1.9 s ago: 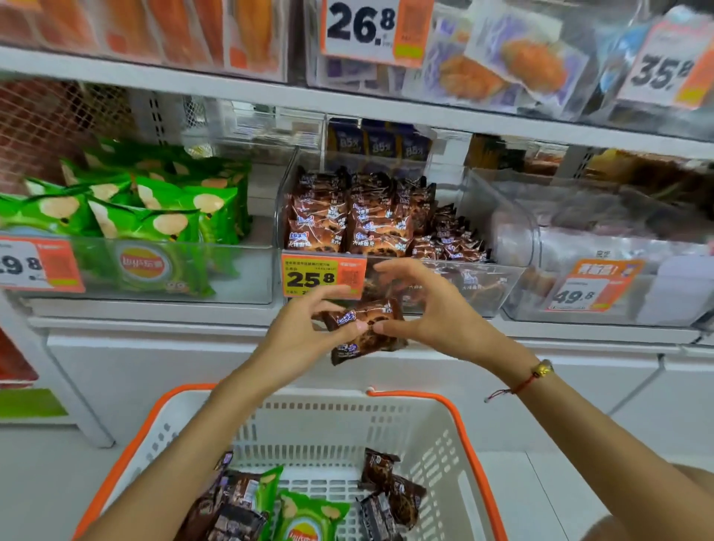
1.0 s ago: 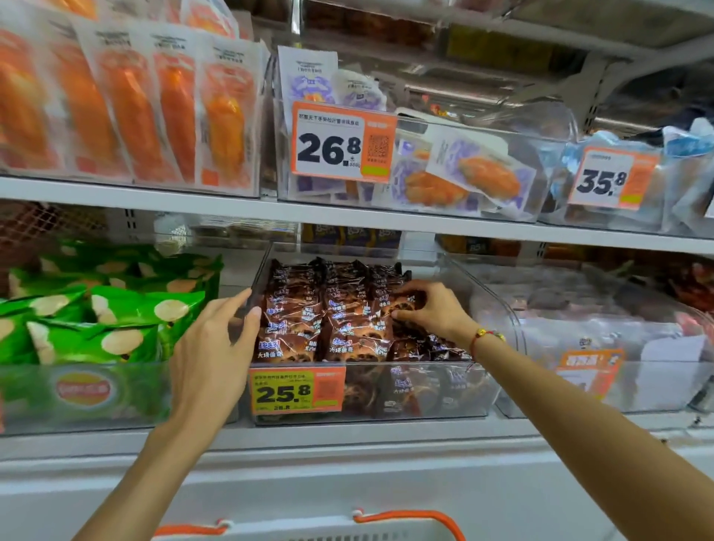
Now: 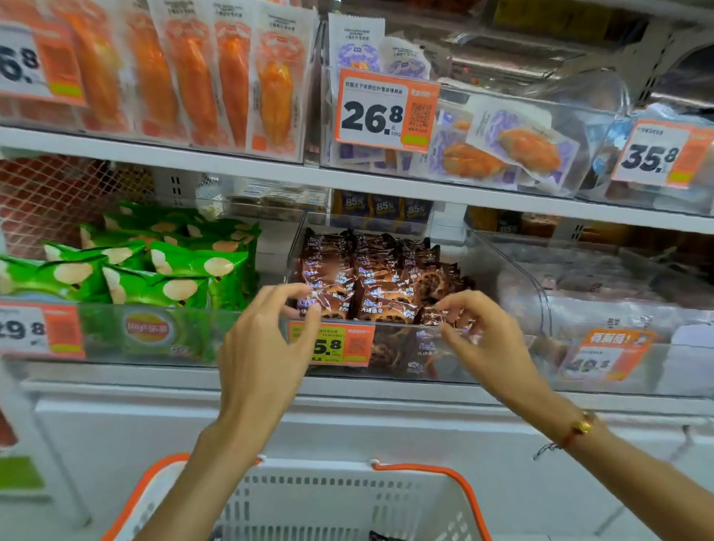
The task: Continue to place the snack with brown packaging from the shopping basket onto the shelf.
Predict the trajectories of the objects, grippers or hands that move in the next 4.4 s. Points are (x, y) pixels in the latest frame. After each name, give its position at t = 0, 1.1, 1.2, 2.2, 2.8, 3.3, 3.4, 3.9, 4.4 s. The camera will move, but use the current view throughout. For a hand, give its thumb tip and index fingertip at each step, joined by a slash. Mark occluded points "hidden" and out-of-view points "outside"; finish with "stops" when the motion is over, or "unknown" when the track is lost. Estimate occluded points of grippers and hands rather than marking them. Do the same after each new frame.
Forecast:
brown cookie packet: hidden outside outside (359, 427) (422, 340) (438, 279) (435, 288) (433, 290) (434, 296)
left hand: (317, 300)/(316, 286) outside outside (351, 421)/(355, 418) (305, 290)/(302, 275) (323, 292)/(293, 259) (326, 302)/(291, 258) stops
right hand: (438, 322)/(434, 307) outside outside (364, 420)/(373, 393) (417, 354)/(420, 326) (427, 289)/(434, 267) (425, 296)/(427, 275) (422, 297)/(419, 276) (448, 305)/(442, 276)

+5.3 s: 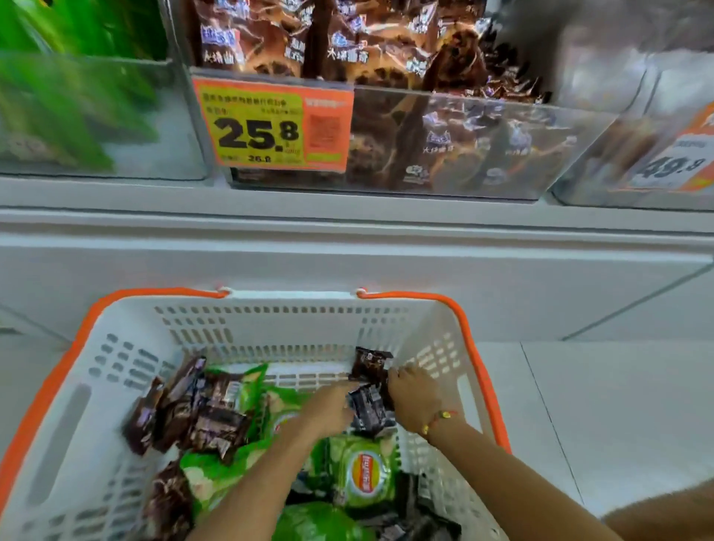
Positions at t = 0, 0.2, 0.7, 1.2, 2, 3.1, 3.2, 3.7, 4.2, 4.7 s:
brown cookie packet: hidden hidden (373, 368) (341, 264) (416, 187) (483, 41) (477, 45) (461, 51) (461, 37) (461, 37)
green Lay's chip bag: (284, 415) (284, 415) (284, 415) (284, 415) hidden hidden hidden hidden hidden (293, 441)
left hand: (349, 406)/(360, 380) (354, 425)/(366, 396) (364, 403)/(367, 362) (345, 290)/(340, 261) (375, 156)/(391, 137) (286, 57)/outside (286, 54)/outside (284, 51)/outside (224, 168)/(215, 130) (257, 446)/(272, 420)
right hand: (399, 393)/(396, 373) (401, 397)/(389, 369) (381, 364)/(385, 362) (401, 231)/(387, 249) (430, 181)/(419, 159) (455, 68)/(456, 27) (462, 76)/(455, 31) (449, 67)/(437, 21) (383, 200)/(365, 186) (328, 421)/(322, 399)

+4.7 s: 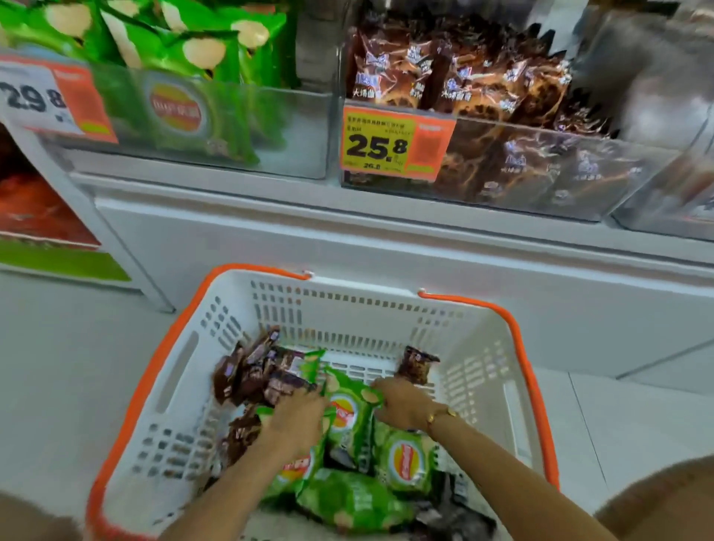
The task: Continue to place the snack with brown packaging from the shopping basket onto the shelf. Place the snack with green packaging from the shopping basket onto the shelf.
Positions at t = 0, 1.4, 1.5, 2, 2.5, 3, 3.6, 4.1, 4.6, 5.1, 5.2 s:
green Lay's chip bag: (348, 415) (285, 25) outside outside outside outside (298, 13) (292, 18) (290, 18) (299, 14) (303, 30)
left hand: (315, 415)/(328, 397) outside outside (243, 38)/(235, 20) outside/(248, 1) (237, 7)/(239, 29) (231, 5)/(239, 28) (227, 5)/(232, 26) (232, 9)/(237, 34) (233, 6)/(241, 29) (232, 6)/(237, 25)
right hand: (377, 406)/(372, 387) (285, 3)/outside outside outside outside (309, 32)/outside (294, 25)/outside (302, 16)/outside (322, 18)/(325, 14) (294, 34)/outside (301, 38)/(298, 2)

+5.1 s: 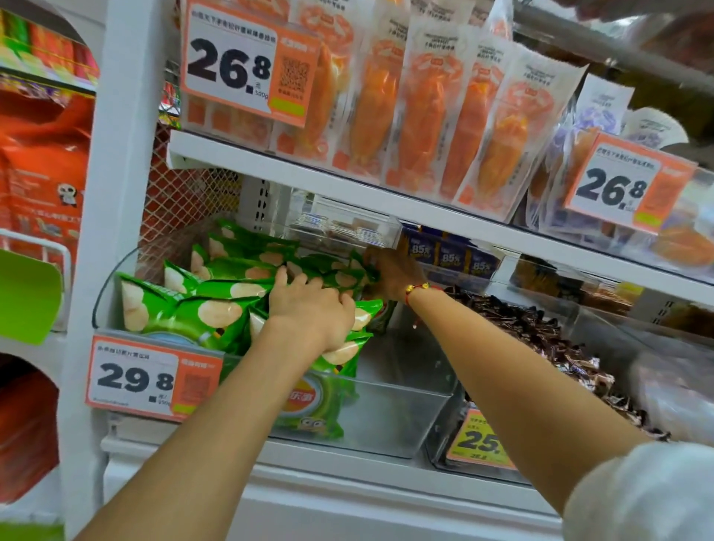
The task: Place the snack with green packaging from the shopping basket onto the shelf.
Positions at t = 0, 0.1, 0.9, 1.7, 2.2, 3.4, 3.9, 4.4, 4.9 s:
green Lay's chip bag: (363, 279) (361, 287) (360, 299) (360, 299) (360, 299) hidden hidden hidden hidden
green Lay's chip bag: hidden hidden hidden outside outside (413, 287) (394, 298) (380, 320) (377, 308)
left hand: (343, 291)/(329, 295) (341, 291)/(327, 293) (437, 363)/(435, 365) outside outside (359, 311)/(337, 279) (357, 312)/(329, 293) stops
right hand: (362, 295)/(364, 265) (364, 297)/(362, 270) (485, 425)/(480, 406) outside outside (423, 309)/(436, 252) (399, 301)/(403, 252) (385, 315)/(370, 274) (373, 304)/(369, 260)

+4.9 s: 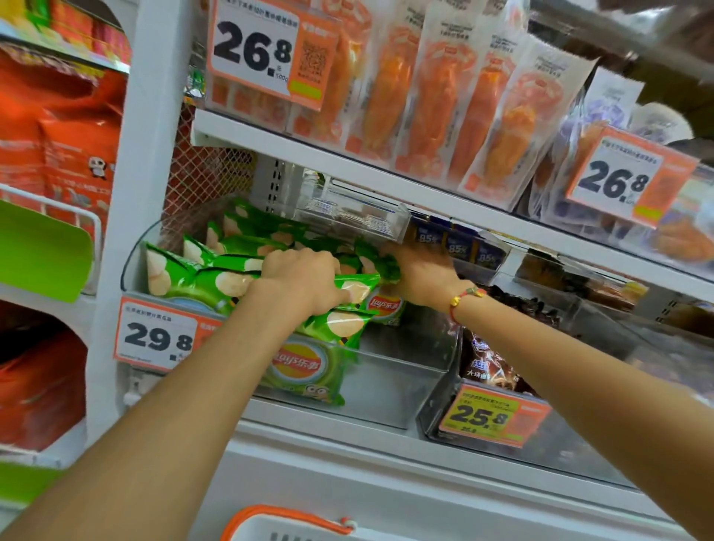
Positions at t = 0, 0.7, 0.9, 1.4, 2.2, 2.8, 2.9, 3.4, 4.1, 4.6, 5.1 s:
green Lay's chip bag: outside outside outside outside outside hidden outside (516, 274) (396, 307) (383, 322) (391, 329)
left hand: (359, 290)/(340, 270) (382, 279)/(382, 264) (454, 337)/(448, 335) outside outside (518, 460)/(503, 383) (518, 391)/(506, 317) (365, 285)/(358, 277) (355, 287)/(351, 284) (357, 288)/(357, 281) (455, 342)/(446, 343)
right hand: (379, 286)/(377, 243) (425, 328)/(420, 288) (483, 407)/(475, 382) outside outside (558, 495)/(531, 391) (535, 404)/(540, 327) (464, 299)/(496, 253) (394, 296)/(374, 254) (386, 318)/(364, 272) (489, 419)/(487, 404)

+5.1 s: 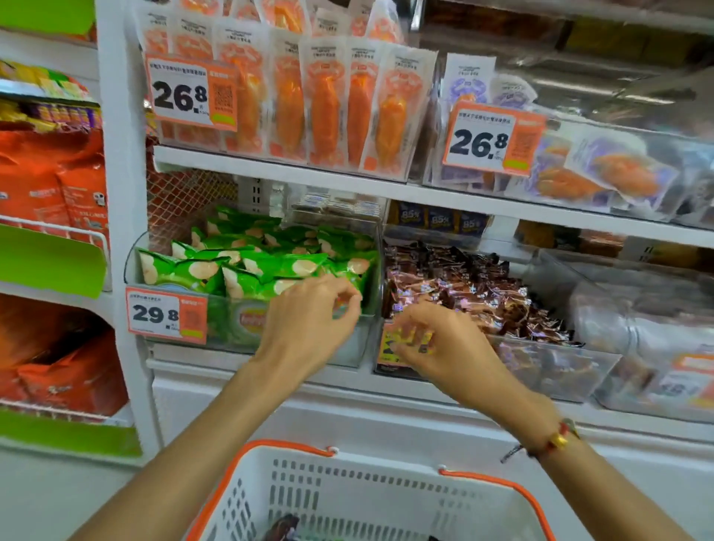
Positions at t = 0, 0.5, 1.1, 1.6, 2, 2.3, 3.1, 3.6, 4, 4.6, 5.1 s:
green Lay's chip bag: outside outside outside outside (397, 423) (397, 278) (340, 250) (335, 257) (338, 267) (335, 278) (338, 282)
left hand: (358, 292)/(358, 294) outside outside outside (356, 434)/(352, 417) (330, 309)/(299, 270) (303, 273)/(303, 248) (295, 272)/(299, 253) (300, 273)/(303, 256) (296, 268)/(301, 244) (334, 272)/(336, 246)
right hand: (393, 347)/(388, 335) outside outside (418, 525)/(424, 485) (404, 434)/(408, 415) (407, 293)/(419, 266) (371, 239)/(380, 234) (348, 273)/(344, 227) (348, 268)/(331, 228) (337, 289)/(329, 245) (350, 274)/(343, 240)

